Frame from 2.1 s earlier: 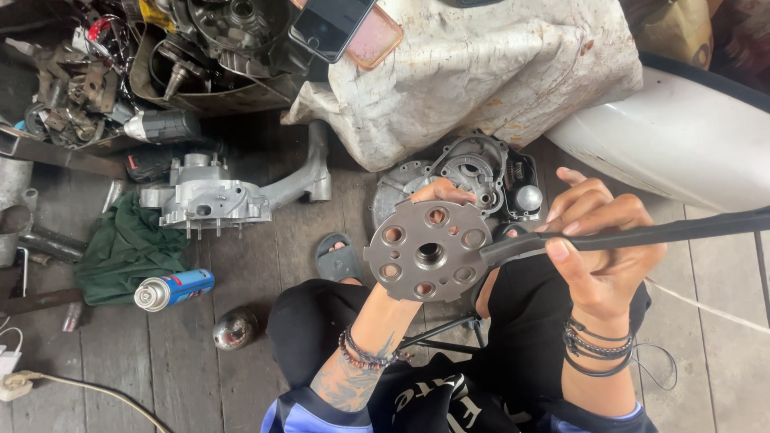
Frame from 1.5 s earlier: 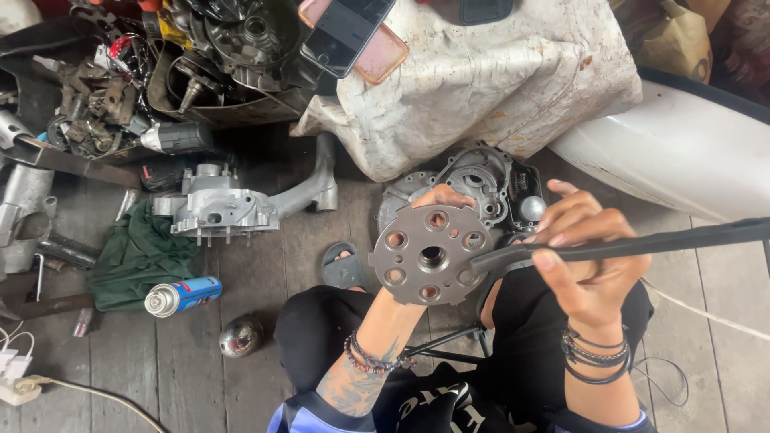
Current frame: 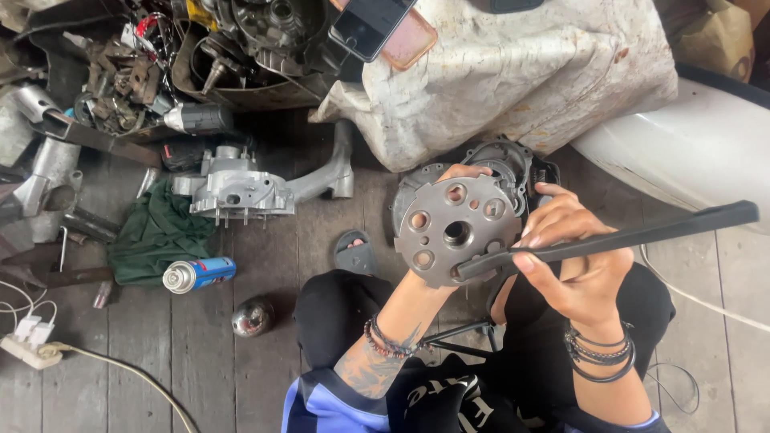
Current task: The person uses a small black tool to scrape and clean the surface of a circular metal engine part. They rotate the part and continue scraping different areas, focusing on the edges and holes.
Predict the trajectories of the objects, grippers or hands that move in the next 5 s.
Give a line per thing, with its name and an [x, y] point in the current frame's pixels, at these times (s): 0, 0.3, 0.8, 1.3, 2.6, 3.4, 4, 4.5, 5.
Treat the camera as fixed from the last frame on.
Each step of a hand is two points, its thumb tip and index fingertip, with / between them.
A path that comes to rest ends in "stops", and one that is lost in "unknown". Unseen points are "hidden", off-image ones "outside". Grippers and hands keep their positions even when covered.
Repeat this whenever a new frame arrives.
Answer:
round metal plate with holes: [457, 231] [463, 231] [464, 223] [473, 205] [507, 224] [513, 231] [516, 230] [521, 234] [520, 236]
long black metal tool: [608, 242] [630, 243] [571, 266] [576, 251] [532, 254] [534, 263] [537, 265] [546, 258] [548, 256]
left hand: [428, 183]/[485, 161] [418, 178]/[481, 152] [400, 179]/[483, 149] [446, 192]/[459, 163] [493, 226]/[537, 172] [494, 226]/[543, 178] [503, 229]/[548, 179] stops
right hand: [516, 250]/[533, 248] [570, 234]/[565, 227] [553, 253]/[530, 217] [561, 239]/[547, 206] [516, 240]/[515, 228] [507, 251]/[508, 242] [510, 256]/[508, 246] [521, 246]/[518, 237] [525, 241]/[520, 232]

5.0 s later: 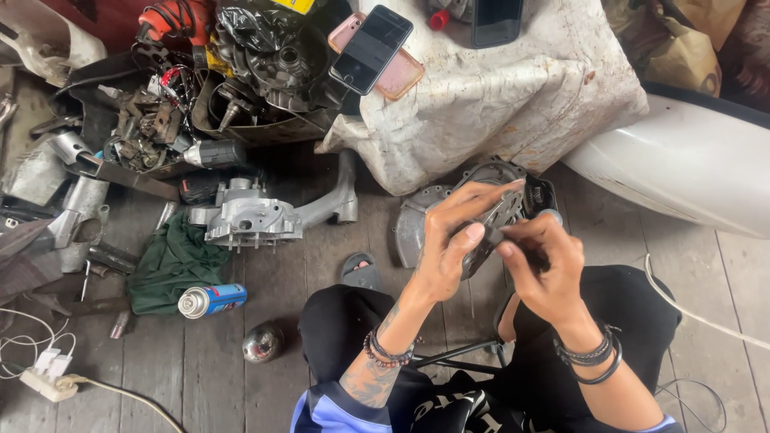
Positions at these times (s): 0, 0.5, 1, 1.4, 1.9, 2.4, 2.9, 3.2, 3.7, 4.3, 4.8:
long black metal tool: [527, 250] [519, 260] [520, 258] [525, 251] [526, 254] [521, 261] [529, 257] [530, 255] [517, 262] stops
right hand: [505, 238]/[501, 231] [491, 252]/[491, 246] [494, 250]/[494, 244] [504, 241]/[504, 234] [503, 244]/[504, 237] [494, 254]/[493, 248] [502, 246]/[501, 239] [505, 243]/[504, 236] [488, 254]/[491, 250] [486, 254]/[487, 250] [492, 248]/[491, 245]

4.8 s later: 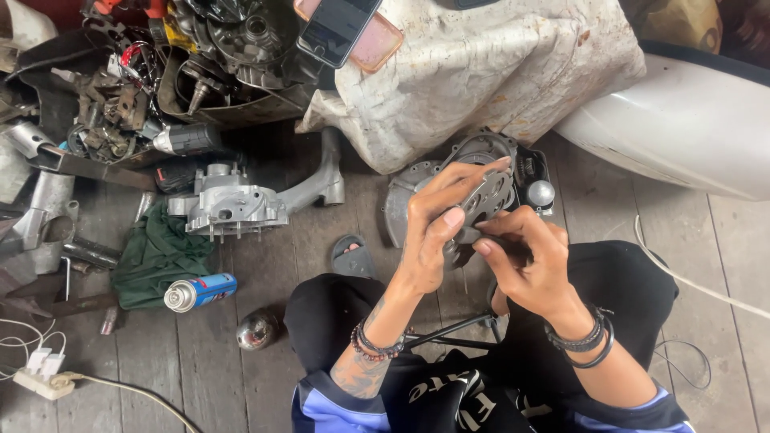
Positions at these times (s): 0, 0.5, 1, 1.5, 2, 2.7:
round metal plate with holes: [478, 212] [471, 213] [458, 207] [447, 203] [444, 201] [437, 205]
long black metal tool: [505, 245] [504, 242] [492, 247] [480, 260] [481, 254] [481, 246]
left hand: [459, 208]/[503, 165] [448, 209]/[496, 159] [427, 205]/[470, 150] [410, 193]/[454, 142] [407, 191]/[451, 138] [407, 188]/[447, 148]
right hand: [480, 235]/[479, 230] [481, 231]/[482, 225] [467, 241]/[467, 237] [458, 258]/[458, 248] [458, 255]/[461, 250] [465, 247]/[477, 244]

